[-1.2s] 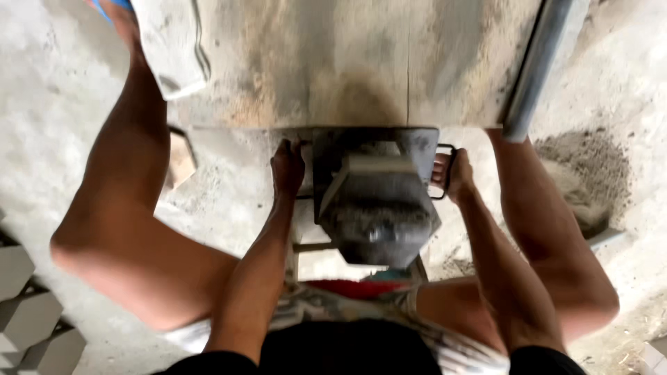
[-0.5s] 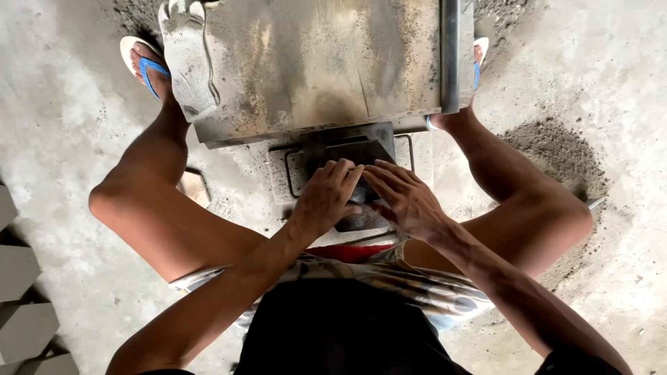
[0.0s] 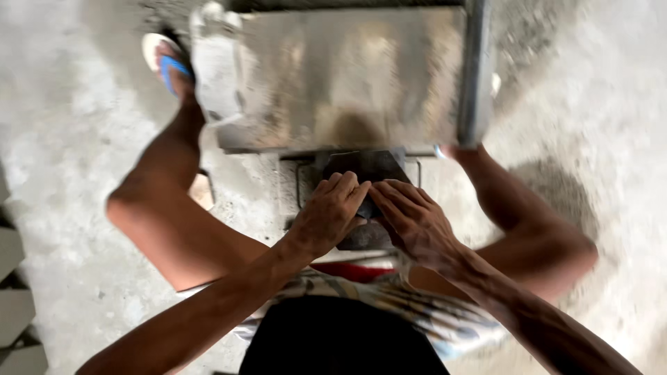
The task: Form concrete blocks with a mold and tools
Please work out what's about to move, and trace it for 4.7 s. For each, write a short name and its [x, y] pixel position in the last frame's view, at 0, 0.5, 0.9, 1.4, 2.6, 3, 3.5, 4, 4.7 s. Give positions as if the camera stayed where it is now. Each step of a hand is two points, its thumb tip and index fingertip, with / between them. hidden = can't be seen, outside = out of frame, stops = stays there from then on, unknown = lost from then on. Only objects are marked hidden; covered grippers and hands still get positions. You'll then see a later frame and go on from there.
hexagonal concrete block: [369, 199] [369, 199] [369, 199] [365, 197] hidden hidden hidden outside outside
hexagonal metal press lid with handle: [365, 206] [230, 68] [222, 73] stops
left hand: [365, 218]/[367, 185] [236, 81]/[220, 43] [290, 137]/[299, 131] [294, 167]/[326, 178] unknown
right hand: [374, 216]/[368, 192] [234, 72]/[218, 45] [438, 108]/[431, 98] [417, 169]/[402, 188] unknown

